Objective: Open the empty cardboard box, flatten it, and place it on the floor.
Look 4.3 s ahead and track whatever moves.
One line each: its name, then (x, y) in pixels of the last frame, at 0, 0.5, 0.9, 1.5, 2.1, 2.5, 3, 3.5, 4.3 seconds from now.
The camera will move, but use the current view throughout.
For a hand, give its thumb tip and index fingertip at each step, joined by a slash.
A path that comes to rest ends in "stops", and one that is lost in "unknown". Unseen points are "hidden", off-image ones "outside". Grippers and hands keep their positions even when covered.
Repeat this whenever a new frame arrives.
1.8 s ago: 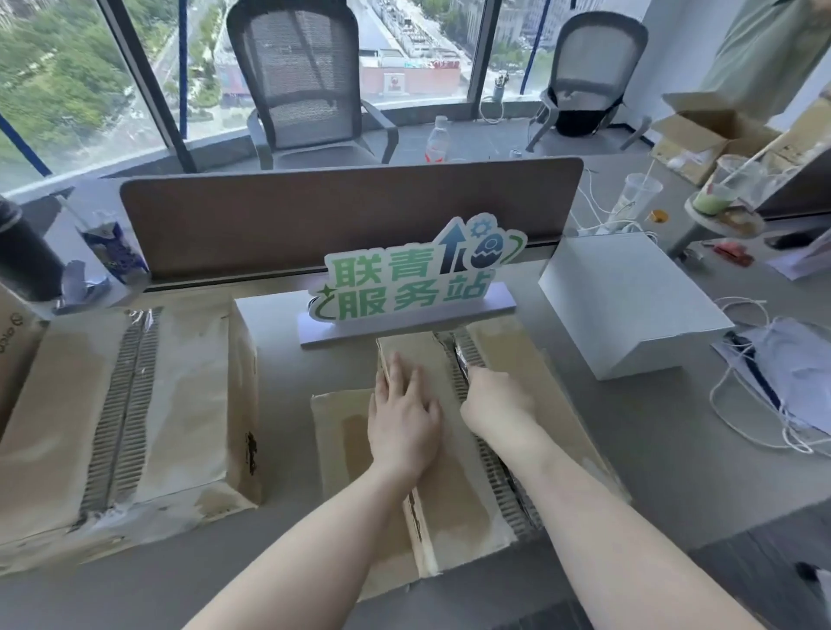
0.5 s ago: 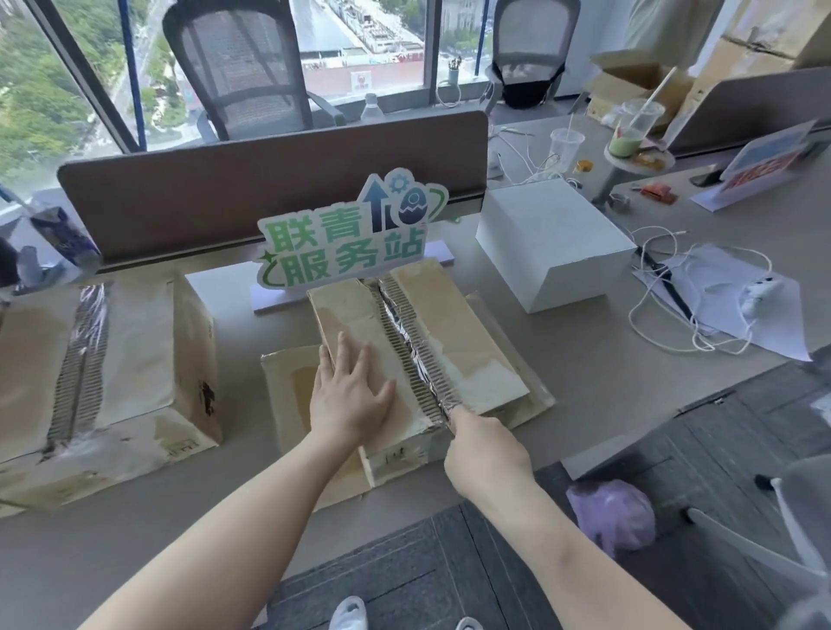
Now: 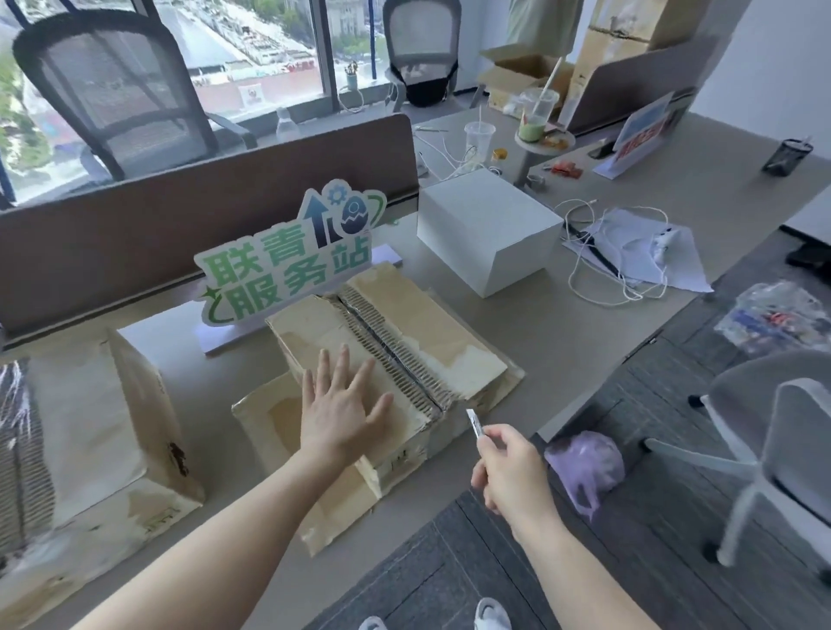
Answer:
slim metal utility knife: (476, 426) (454, 431) (432, 439) (477, 447) (553, 331) (548, 317) hidden hidden hidden
left hand: (389, 388)/(370, 352) (389, 395)/(379, 358) (390, 393)/(379, 360) (381, 388)/(373, 359) (348, 316)/(324, 297) (354, 322)/(324, 308) (335, 304)/(319, 296) (321, 297)/(323, 296) (305, 268)/(308, 276)
right hand: (486, 437)/(474, 436) (470, 434)/(465, 416) (451, 442)/(444, 423) (495, 447)/(478, 445) (537, 338)/(541, 352) (526, 338)/(524, 342) (467, 265)/(457, 263) (358, 285)/(353, 290) (378, 260)/(384, 267)

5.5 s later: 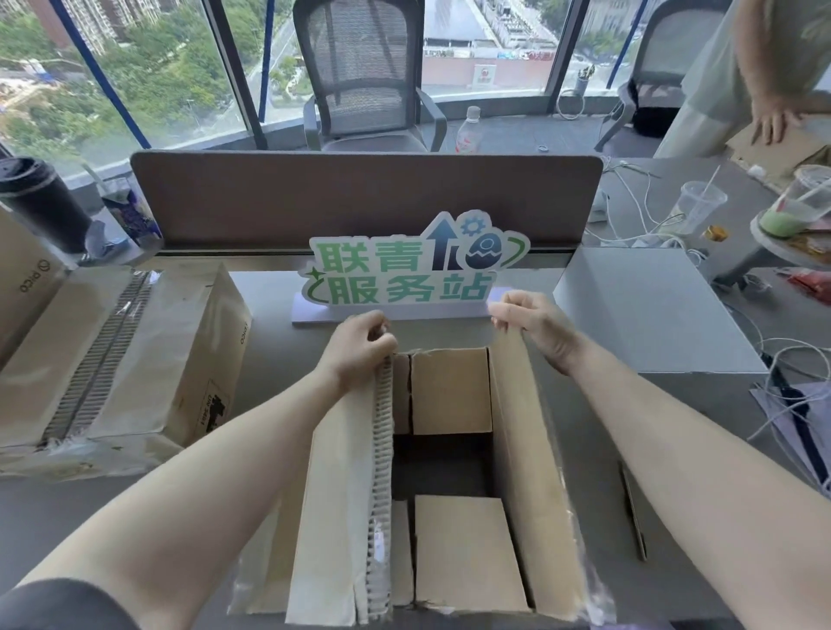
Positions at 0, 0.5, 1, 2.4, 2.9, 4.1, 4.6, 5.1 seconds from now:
empty brown cardboard box: (441, 474) (411, 475) (410, 480) (407, 475) (406, 467) (425, 508) (423, 506) (424, 515)
left hand: (387, 341)/(379, 346) (271, 372)/(300, 348) (347, 426)/(347, 343) (351, 347)/(353, 345) (395, 425)/(396, 424) outside/(400, 564) (384, 613)/(389, 583) outside
right hand: (488, 311)/(502, 328) (534, 384)/(537, 379) (457, 430)/(480, 349) (455, 348)/(443, 340) (430, 439)/(422, 438) outside/(477, 560) (480, 621)/(471, 602) (552, 581)/(532, 596)

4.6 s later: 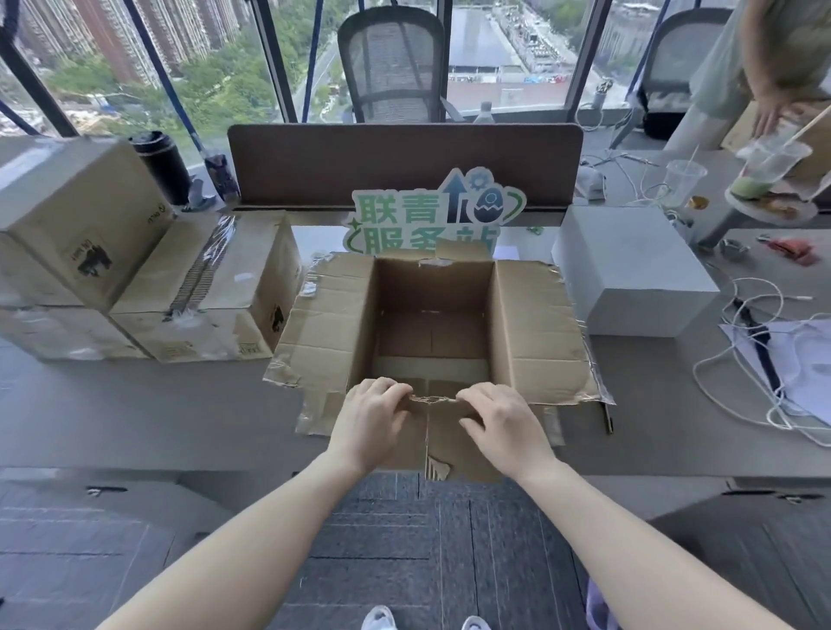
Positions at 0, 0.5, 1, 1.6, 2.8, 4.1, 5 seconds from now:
empty brown cardboard box: (432, 344) (433, 351) (431, 339) (445, 322) (425, 330) (412, 341) (391, 377)
left hand: (403, 414)/(407, 398) (468, 465)/(453, 503) (413, 418)/(405, 416) (402, 334)/(416, 337) (425, 264)/(429, 268) (327, 363)/(337, 347) (294, 411)/(289, 413)
right hand: (470, 421)/(464, 407) (521, 391)/(509, 411) (494, 376)/(493, 380) (494, 361)/(494, 374) (460, 366)/(456, 321) (391, 419)/(374, 382) (468, 374)/(496, 358)

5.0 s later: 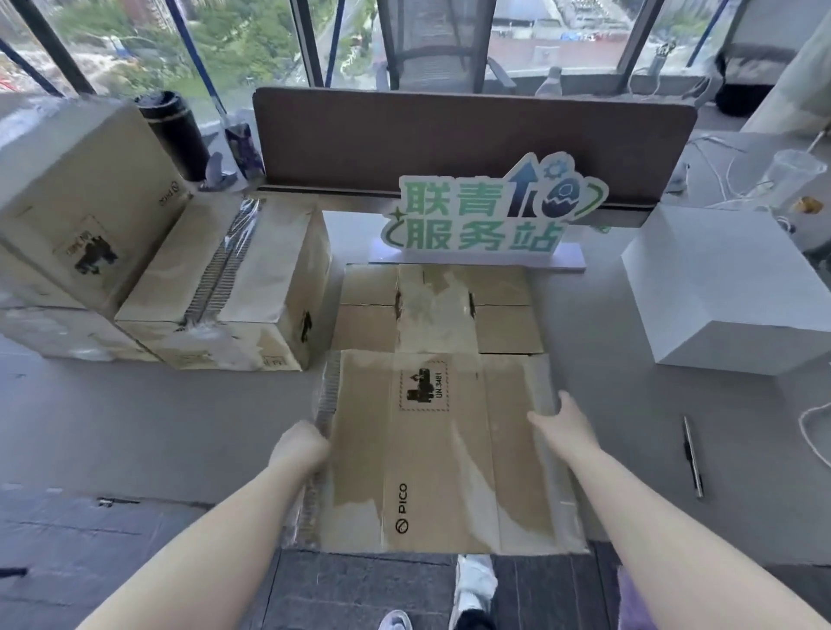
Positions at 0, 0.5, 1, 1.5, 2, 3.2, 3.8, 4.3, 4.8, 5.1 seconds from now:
empty brown cardboard box: (439, 409) (447, 397) (461, 391) (460, 386) (458, 380) (460, 393) (459, 399) (455, 402) (471, 411) (468, 387)
left hand: (326, 444)/(319, 443) (401, 389)/(384, 349) (432, 344)/(420, 310) (454, 323)/(437, 295) (459, 338)/(443, 308) (435, 454)/(416, 405) (394, 414)/(370, 384) (370, 347)/(365, 358) (363, 351)/(367, 359) (324, 335)/(327, 342)
right hand: (531, 413)/(562, 392) (518, 346)/(524, 361) (530, 334)/(543, 315) (471, 326)/(487, 304) (471, 348)/(487, 323) (484, 447)/(501, 410) (529, 421)/(552, 398) (549, 360)/(557, 381) (585, 364)/(599, 385) (599, 309)/(608, 337)

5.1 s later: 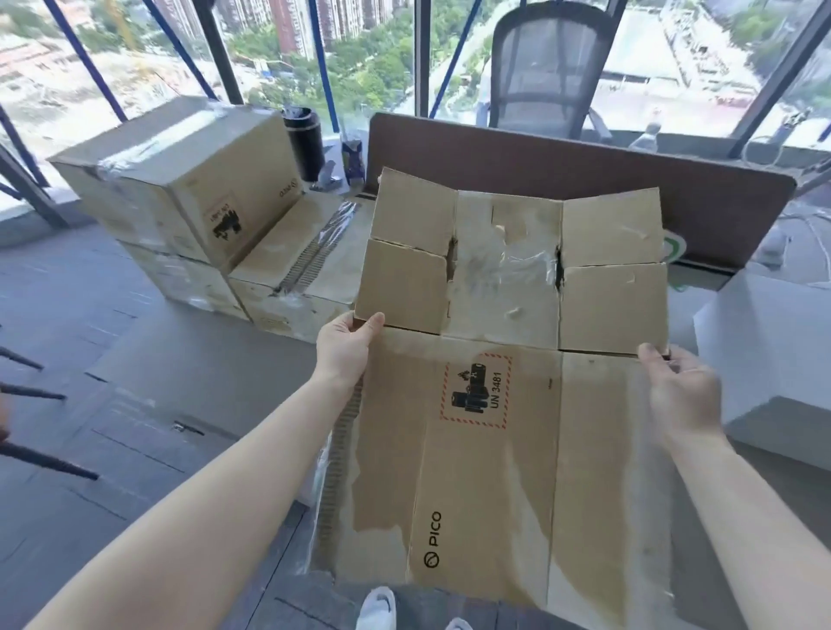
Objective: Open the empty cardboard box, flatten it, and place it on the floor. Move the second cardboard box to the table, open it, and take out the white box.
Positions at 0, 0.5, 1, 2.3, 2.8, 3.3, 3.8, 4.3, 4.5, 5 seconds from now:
empty brown cardboard box: (500, 390) (312, 342) (73, 477) (240, 556) (259, 548) (254, 545) (249, 552) stops
left hand: (383, 316)/(384, 324) outside outside (64, 623)/(73, 626) (120, 612)/(123, 626) (113, 616)/(102, 626) (68, 581)/(72, 582) outside outside/(2, 417) (205, 279)/(210, 271)
right hand: (645, 346)/(649, 374) (359, 259)/(364, 290) outside (164, 491)/(172, 497) (197, 492)/(206, 494) (192, 494)/(204, 480) (105, 538)/(113, 535) (41, 506)/(21, 492) (68, 437)/(63, 423) (264, 291)/(266, 290)

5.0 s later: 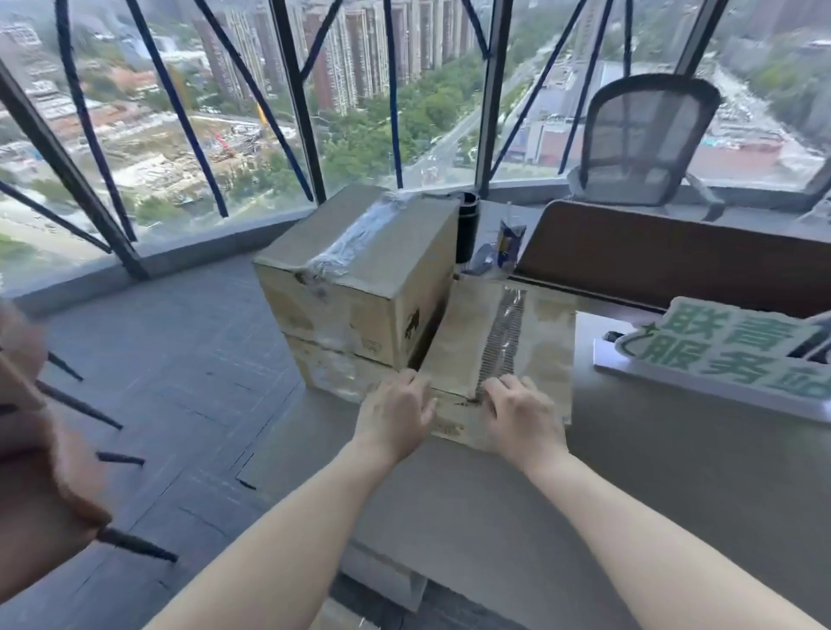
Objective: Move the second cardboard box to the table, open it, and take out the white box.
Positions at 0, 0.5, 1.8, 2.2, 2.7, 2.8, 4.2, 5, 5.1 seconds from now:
taped brown cardboard box: (504, 351) (504, 364) (745, 503) (741, 506) (730, 504) (726, 504) (759, 566) (735, 548) (733, 545)
left hand: (433, 397)/(428, 383) (486, 351)/(454, 318) (791, 511)/(733, 472) (808, 521)/(729, 463) (791, 499)/(727, 454) (790, 499)/(727, 453) (761, 393)/(752, 392) stops
right hand: (492, 411)/(492, 409) (554, 377)/(590, 371) outside outside outside outside (818, 389)/(799, 395) (817, 385)/(803, 391) (826, 389)/(814, 396)

